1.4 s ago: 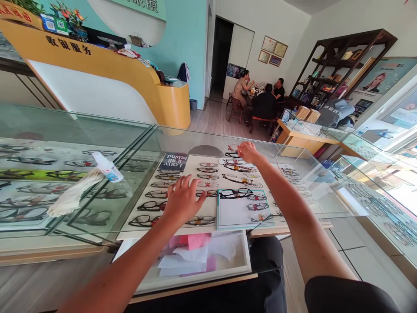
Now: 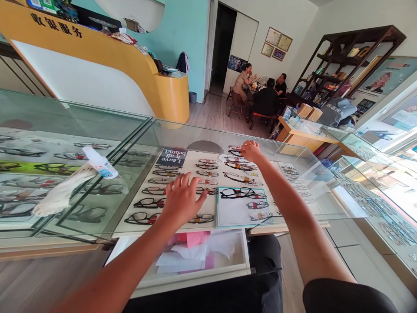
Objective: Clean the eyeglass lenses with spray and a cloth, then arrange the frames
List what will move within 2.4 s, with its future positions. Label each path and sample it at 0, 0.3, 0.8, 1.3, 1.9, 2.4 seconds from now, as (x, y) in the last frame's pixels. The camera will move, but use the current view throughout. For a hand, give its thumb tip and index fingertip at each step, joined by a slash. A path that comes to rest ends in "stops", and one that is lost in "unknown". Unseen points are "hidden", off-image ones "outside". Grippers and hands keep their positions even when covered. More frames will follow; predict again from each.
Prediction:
right hand: (243, 151)/(240, 153) (244, 151)/(240, 151) (238, 164)/(239, 165) (244, 162)/(241, 163) (244, 162)/(241, 163) (246, 164)/(244, 164)

